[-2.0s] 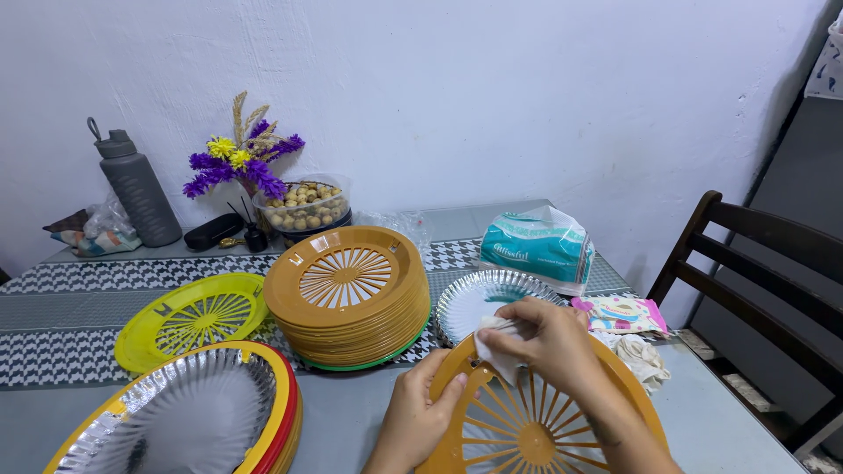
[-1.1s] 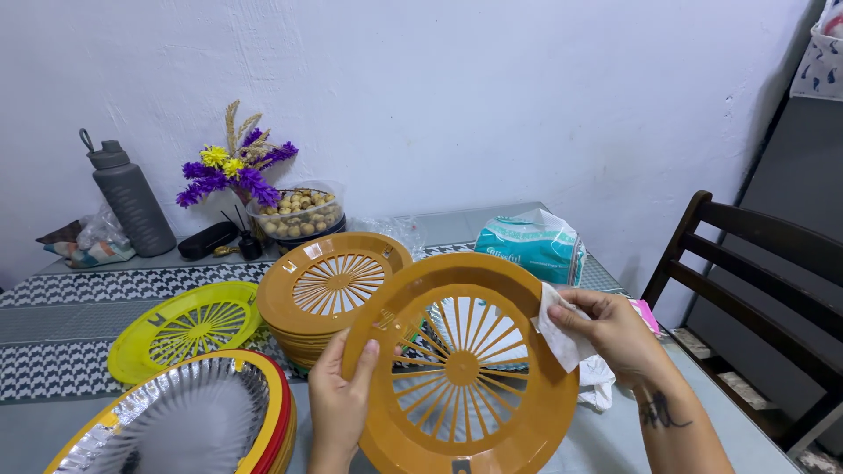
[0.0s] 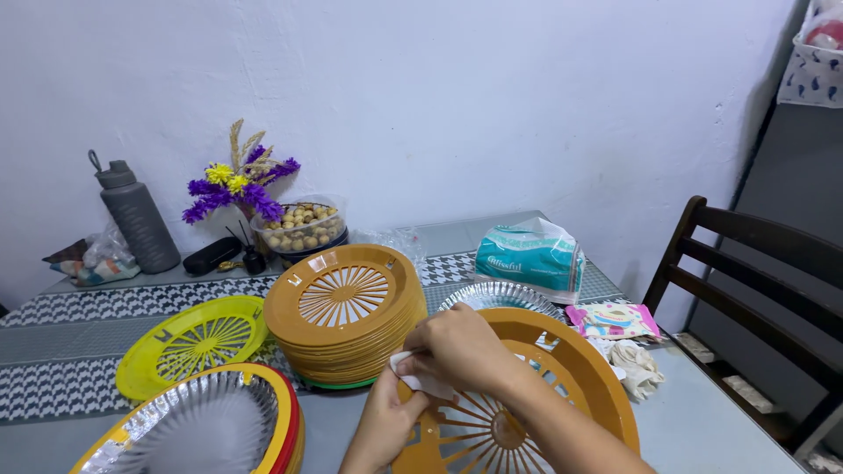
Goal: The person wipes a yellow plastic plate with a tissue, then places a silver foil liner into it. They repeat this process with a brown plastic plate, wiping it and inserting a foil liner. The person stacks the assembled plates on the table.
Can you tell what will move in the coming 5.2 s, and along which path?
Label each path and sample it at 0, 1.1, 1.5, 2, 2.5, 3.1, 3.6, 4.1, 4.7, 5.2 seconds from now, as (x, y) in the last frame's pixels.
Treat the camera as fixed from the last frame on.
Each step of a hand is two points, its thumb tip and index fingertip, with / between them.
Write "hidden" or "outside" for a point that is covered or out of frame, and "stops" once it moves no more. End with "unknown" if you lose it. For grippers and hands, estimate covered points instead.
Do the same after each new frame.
mustard-brown slotted plastic plate: (507, 428) (501, 386) (510, 394) (398, 324) (379, 308) (429, 285) (404, 283) (404, 287) (420, 306) (402, 285)
white wiping tissue: (416, 374) (423, 371) (461, 331) (448, 372) (421, 373) (413, 375) (407, 366) (434, 340) (492, 314) (448, 339)
left hand: (437, 385)/(426, 346) (397, 345)/(423, 339) (415, 349)/(439, 347) (288, 345)/(316, 326) (271, 355)/(298, 336) (369, 352)/(409, 317) (356, 352)/(387, 319) (375, 355)/(393, 322) (386, 355)/(396, 324) (365, 350)/(395, 319)
right hand: (406, 367)/(424, 357) (422, 409)/(421, 393) (468, 361)/(459, 338) (471, 411)/(444, 390) (444, 406)/(419, 378) (442, 414)/(413, 376) (434, 437)/(404, 379) (449, 404)/(427, 358) (495, 351)/(482, 318) (468, 394)/(441, 346)

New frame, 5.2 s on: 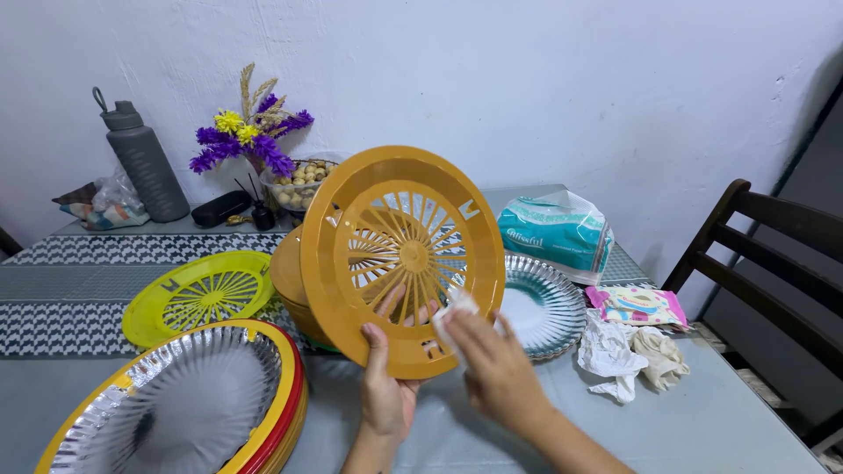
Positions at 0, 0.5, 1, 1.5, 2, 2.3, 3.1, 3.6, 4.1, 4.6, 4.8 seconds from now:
mustard-brown slotted plastic plate: (408, 259) (411, 268) (440, 284) (422, 265) (409, 260) (415, 267) (405, 258) (431, 273) (412, 267) stops
white wiping tissue: (454, 317) (458, 316) (513, 283) (426, 345) (423, 334) (447, 329) (427, 333) (504, 290) (472, 302) (417, 345) (448, 326)
left hand: (367, 325)/(400, 294) (374, 329)/(400, 300) (373, 324)/(416, 304) (371, 329)/(407, 301) (366, 328)/(399, 302) (379, 329)/(406, 302) (358, 327)/(396, 298) (432, 339)/(418, 301) (367, 327)/(398, 298) (361, 328)/(395, 299) (347, 325)/(387, 293)
right hand: (472, 373)/(447, 324) (458, 392)/(449, 328) (514, 319)/(503, 288) (446, 395)/(421, 353) (445, 395)/(417, 348) (464, 374)/(445, 330) (446, 383)/(420, 347) (498, 325)/(491, 294) (493, 353)/(468, 310) (435, 422)/(412, 358) (463, 355)/(442, 325)

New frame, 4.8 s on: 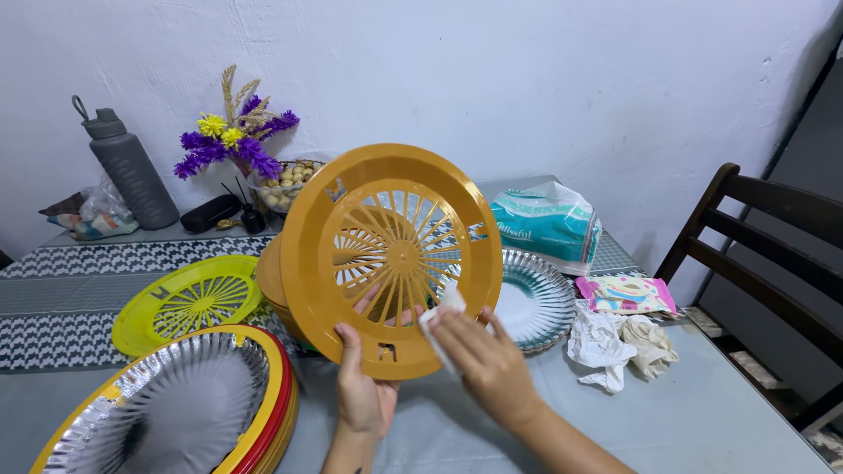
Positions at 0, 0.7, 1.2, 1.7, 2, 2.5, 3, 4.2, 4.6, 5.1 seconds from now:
mustard-brown slotted plastic plate: (398, 259) (415, 260) (432, 269) (420, 264) (453, 286) (472, 308) (474, 313) (489, 319) (488, 322) (509, 328)
white wiping tissue: (441, 320) (419, 337) (499, 268) (432, 326) (473, 312) (455, 353) (472, 364) (454, 324) (493, 325) (490, 313)
left hand: (337, 323)/(379, 288) (384, 333)/(401, 305) (391, 331)/(410, 302) (358, 323)/(376, 289) (376, 321)/(397, 297) (402, 328)/(427, 337) (412, 332)/(434, 342) (422, 336)/(443, 337) (423, 335)/(438, 329) (438, 339)/(451, 327)
right hand: (457, 349)/(435, 320) (442, 400)/(414, 352) (506, 326)/(487, 274) (438, 369)/(424, 328) (489, 324)/(484, 301) (457, 344)/(463, 339) (458, 346)/(467, 341) (457, 348)/(450, 333) (497, 308)/(498, 300) (501, 301)/(500, 290)

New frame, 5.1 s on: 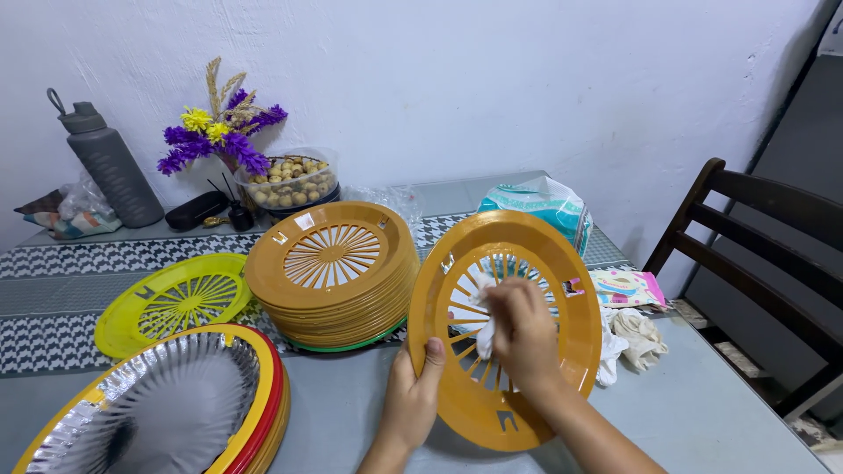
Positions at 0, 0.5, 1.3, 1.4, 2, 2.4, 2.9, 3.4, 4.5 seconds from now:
mustard-brown slotted plastic plate: (504, 327) (515, 353) (488, 337) (474, 322) (483, 322) (446, 294) (462, 312) (453, 309) (454, 310)
white wiping tissue: (485, 312) (458, 350) (480, 321) (438, 341) (548, 294) (413, 367) (518, 287) (438, 341) (441, 340)
left hand: (432, 339)/(445, 326) (444, 346)/(457, 329) (423, 338)/(435, 326) (410, 333)/(423, 325) (411, 333)/(424, 321) (365, 323)/(375, 303) (378, 324)/(396, 305) (385, 325)/(401, 316) (394, 329)/(406, 313)
right hand: (495, 300)/(494, 288) (458, 331)/(456, 319) (483, 321)/(476, 308) (456, 353)/(444, 342) (552, 275)/(552, 257) (433, 379)/(419, 358) (521, 296)/(518, 281) (446, 350)/(442, 340) (445, 352)/(442, 342)

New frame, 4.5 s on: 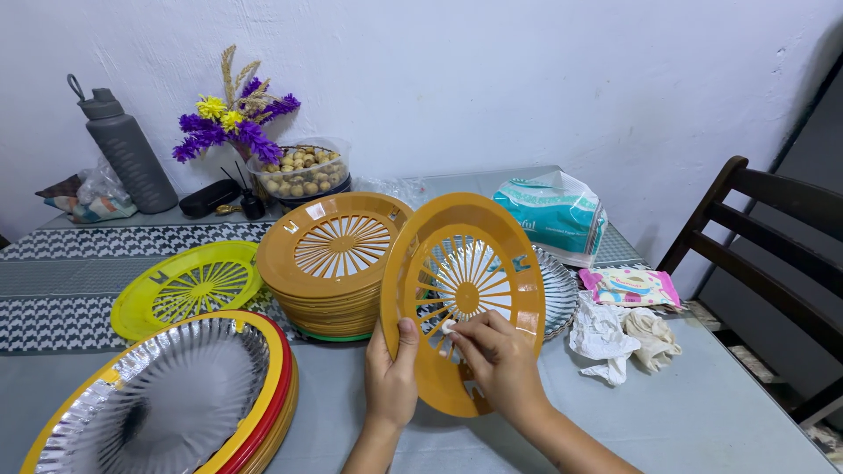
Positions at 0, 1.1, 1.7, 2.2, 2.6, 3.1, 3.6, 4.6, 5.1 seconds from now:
mustard-brown slotted plastic plate: (465, 302) (443, 276) (447, 291) (462, 306) (414, 271) (426, 276) (481, 307) (439, 271) (491, 283)
white wiping tissue: (450, 332) (462, 315) (514, 290) (533, 283) (453, 345) (493, 312) (546, 206) (553, 261) (595, 345)
left hand: (405, 319)/(416, 303) (376, 316)/(382, 297) (366, 307)/(386, 283) (384, 314)/(404, 293) (337, 309)/(351, 282) (339, 306)/(356, 279) (384, 309)/(403, 291) (348, 303)/(364, 279) (356, 300)/(343, 280)
right hand: (455, 344)/(452, 334) (469, 344)/(458, 322) (526, 309)/(514, 297) (551, 298)/(528, 272) (482, 359)/(455, 338) (501, 325)/(493, 311) (558, 221)/(554, 201) (566, 286)/(563, 256) (603, 269)/(579, 258)

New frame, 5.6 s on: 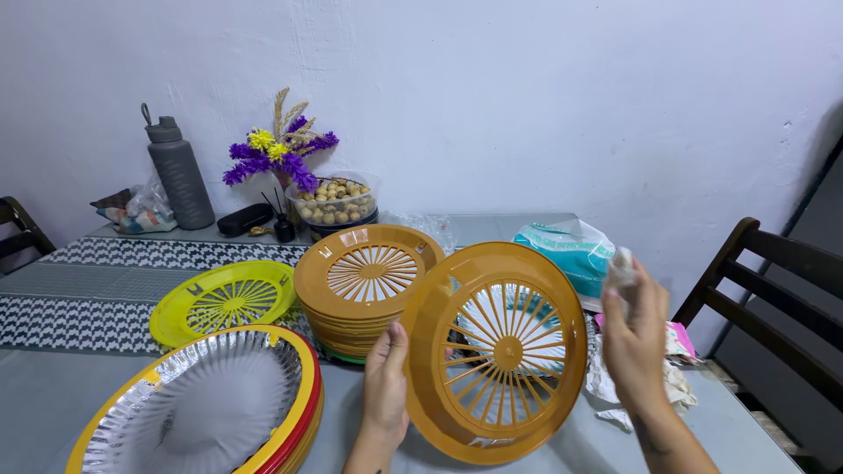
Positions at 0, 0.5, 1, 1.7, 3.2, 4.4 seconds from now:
mustard-brown slotted plastic plate: (502, 352) (500, 357) (507, 361) (497, 373) (425, 299) (490, 336)
white wiping tissue: (622, 270) (427, 319) (437, 307) (436, 290) (532, 323) (570, 286)
left hand: (396, 325)/(425, 316) (397, 331)/(432, 323) (384, 342)/(419, 313) (404, 344)/(431, 318) (332, 331)/(353, 312) (385, 328)/(409, 319)
right hand: (610, 290)/(625, 259) (438, 356)/(409, 327) (439, 341)/(420, 321) (445, 323)/(429, 297) (520, 359)/(514, 329) (566, 291)/(569, 281)

